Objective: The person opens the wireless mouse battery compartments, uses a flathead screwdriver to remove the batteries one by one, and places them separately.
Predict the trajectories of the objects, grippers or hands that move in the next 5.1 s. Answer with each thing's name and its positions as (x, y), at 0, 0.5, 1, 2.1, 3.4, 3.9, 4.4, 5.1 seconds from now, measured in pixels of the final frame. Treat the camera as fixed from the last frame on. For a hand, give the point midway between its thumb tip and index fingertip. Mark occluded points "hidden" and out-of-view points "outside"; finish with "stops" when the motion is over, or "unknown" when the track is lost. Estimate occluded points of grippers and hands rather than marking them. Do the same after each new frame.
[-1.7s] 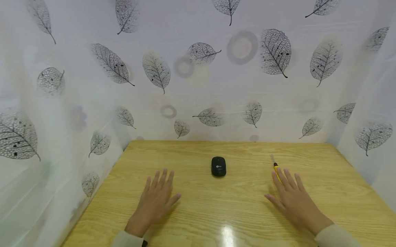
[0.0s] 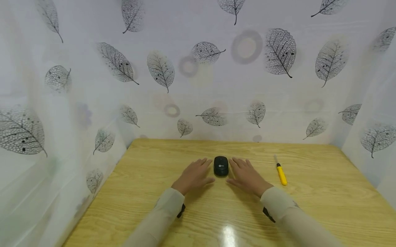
black wireless mouse: (221, 166) (221, 167) (221, 167) (222, 168) (226, 174) stops
left hand: (213, 170) (218, 168) (221, 169) (221, 171) (225, 175) stops

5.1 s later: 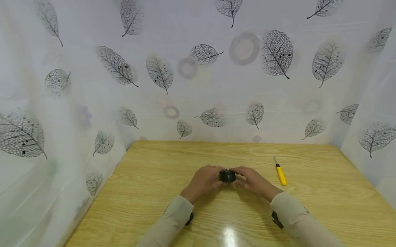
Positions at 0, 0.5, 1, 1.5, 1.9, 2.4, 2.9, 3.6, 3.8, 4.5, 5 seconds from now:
left hand: (225, 178) (225, 173) (225, 170) (226, 168) (226, 167) (225, 166) (225, 165) stops
right hand: (230, 178) (229, 174) (230, 169) (229, 169) (228, 168) (226, 167) (226, 166) (226, 166) (225, 168) stops

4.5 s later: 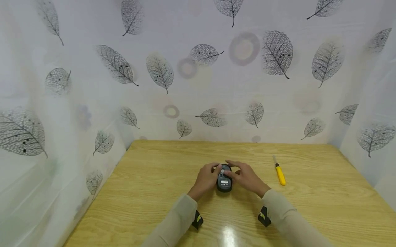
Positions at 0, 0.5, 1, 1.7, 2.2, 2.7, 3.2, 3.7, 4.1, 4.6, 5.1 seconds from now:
curved black battery cover: hidden hidden hidden hidden hidden (226, 167) (227, 166) (228, 162) (233, 161) (237, 167) (236, 166)
left hand: (222, 165) (222, 166) (221, 166) (224, 173) (223, 175) (222, 177) (222, 176) (221, 177) (219, 177) stops
right hand: (225, 168) (224, 170) (224, 169) (226, 168) (225, 168) (226, 169) (227, 167) (229, 163) (233, 160) (236, 166) (237, 167)

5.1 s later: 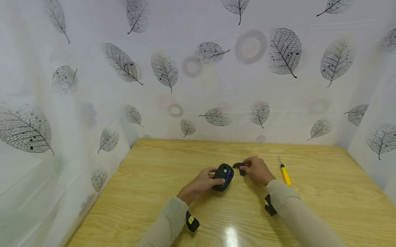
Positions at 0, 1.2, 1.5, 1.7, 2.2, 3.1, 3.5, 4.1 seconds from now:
right hand: (241, 167) (242, 166) (246, 162) (252, 161) (267, 162) (285, 175) (285, 181) (288, 176)

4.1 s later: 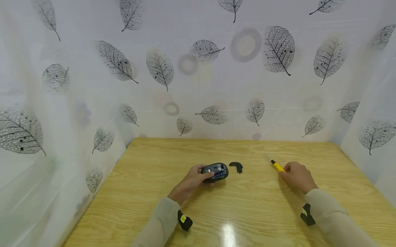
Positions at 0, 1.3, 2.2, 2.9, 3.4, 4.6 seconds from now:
yellow-handled flathead screwdriver: (277, 165) (262, 158) (251, 158) (243, 160) (239, 160) (241, 164)
right hand: (283, 173) (270, 163) (260, 159) (249, 159) (245, 160) (249, 164)

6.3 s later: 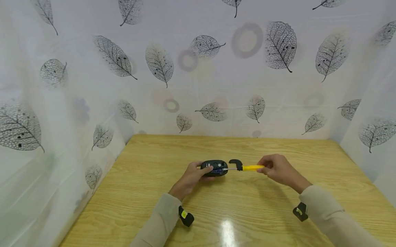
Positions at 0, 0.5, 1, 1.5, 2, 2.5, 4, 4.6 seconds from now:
yellow-handled flathead screwdriver: (246, 168) (246, 169) (246, 170) (246, 170) (246, 171) (245, 171) (256, 162) (270, 161)
right hand: (257, 170) (257, 172) (257, 172) (256, 173) (256, 174) (254, 175) (263, 172) (275, 173)

